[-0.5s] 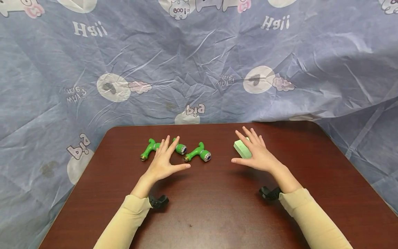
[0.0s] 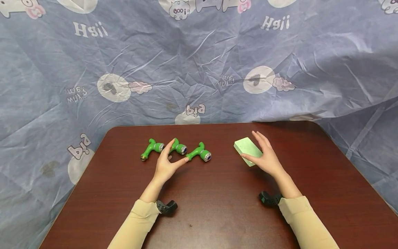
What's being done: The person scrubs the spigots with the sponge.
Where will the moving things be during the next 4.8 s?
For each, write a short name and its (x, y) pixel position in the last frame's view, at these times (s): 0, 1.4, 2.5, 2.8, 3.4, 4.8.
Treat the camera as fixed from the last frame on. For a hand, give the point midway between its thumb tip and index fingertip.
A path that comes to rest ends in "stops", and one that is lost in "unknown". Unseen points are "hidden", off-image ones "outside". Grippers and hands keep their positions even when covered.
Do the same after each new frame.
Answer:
green spigot: (199, 151) (199, 151) (198, 150) (198, 150) (199, 151) (207, 144)
light green sponge: (248, 150) (248, 150) (251, 149) (253, 148) (250, 147) (237, 140)
left hand: (185, 149) (192, 156) (194, 155) (194, 155) (192, 152) (197, 144)
right hand: (252, 143) (255, 153) (258, 152) (258, 151) (257, 147) (249, 146)

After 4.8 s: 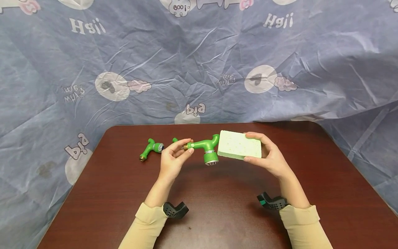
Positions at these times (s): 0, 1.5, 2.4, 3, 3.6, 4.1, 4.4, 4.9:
green spigot: (208, 146) (200, 150) (207, 146) (208, 147) (208, 148) (210, 150) (208, 148) (207, 146)
light green sponge: (239, 146) (224, 157) (241, 154) (240, 157) (246, 148) (248, 143) (246, 148) (241, 153)
left hand: (197, 145) (205, 150) (195, 144) stops
right hand: (250, 148) (234, 157) (250, 155) (250, 156) (256, 149) (258, 145) (256, 149) (251, 154)

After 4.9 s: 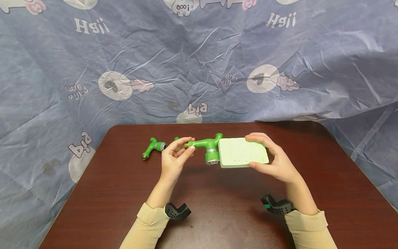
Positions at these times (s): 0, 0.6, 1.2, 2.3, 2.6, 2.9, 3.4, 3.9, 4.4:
light green sponge: (243, 152) (242, 153) (244, 152) (246, 149) (244, 149) (236, 154) (248, 145) (242, 147) (245, 148)
left hand: (197, 143) (197, 144) (199, 146) (199, 146) (202, 148) (204, 150) (199, 147) stops

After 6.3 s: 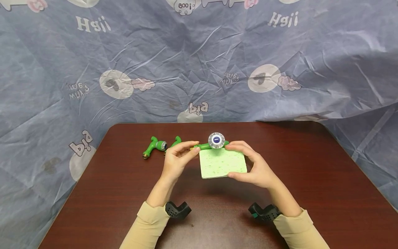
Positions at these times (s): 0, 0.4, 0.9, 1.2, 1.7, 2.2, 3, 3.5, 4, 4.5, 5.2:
green spigot: (213, 144) (212, 143) (213, 142) (213, 142) (212, 140) (214, 138) (212, 144) (207, 149) (216, 146) (219, 148) (220, 149)
light green sponge: (223, 163) (223, 161) (225, 161) (226, 162) (229, 159) (229, 156) (242, 150) (234, 151) (247, 142) (250, 137) (249, 135)
right hand: (232, 163) (232, 162) (234, 161) (234, 161) (239, 158) (240, 156) (253, 150) (246, 152) (259, 144) (261, 139) (259, 136)

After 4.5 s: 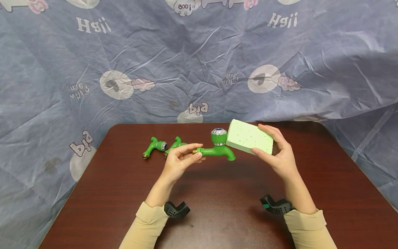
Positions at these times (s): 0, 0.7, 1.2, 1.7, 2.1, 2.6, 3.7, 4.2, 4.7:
green spigot: (218, 148) (220, 149) (223, 152) (219, 150) (212, 143) (210, 141) (213, 139) (213, 135) (214, 134)
light green sponge: (249, 138) (248, 135) (243, 138) (247, 135) (242, 142) (236, 154) (228, 159) (229, 153) (229, 152)
right hand: (261, 139) (259, 136) (251, 139) (257, 137) (254, 143) (247, 154) (238, 159) (240, 155) (240, 154)

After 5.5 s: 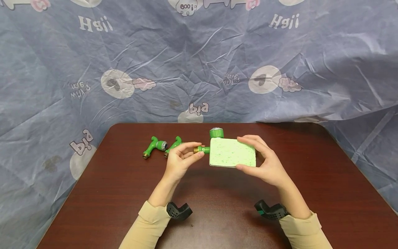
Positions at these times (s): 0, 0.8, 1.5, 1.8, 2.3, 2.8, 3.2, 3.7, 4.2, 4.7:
green spigot: (216, 134) (210, 140) (205, 151) (215, 147) (216, 134) (216, 139) (214, 139) (214, 137) (205, 149) (204, 149)
light green sponge: (233, 153) (234, 151) (233, 147) (241, 140) (230, 153) (230, 158) (230, 158) (229, 156) (232, 153) (231, 152)
right hand: (243, 154) (245, 153) (245, 149) (253, 142) (241, 155) (240, 159) (241, 158) (240, 157) (242, 154) (243, 154)

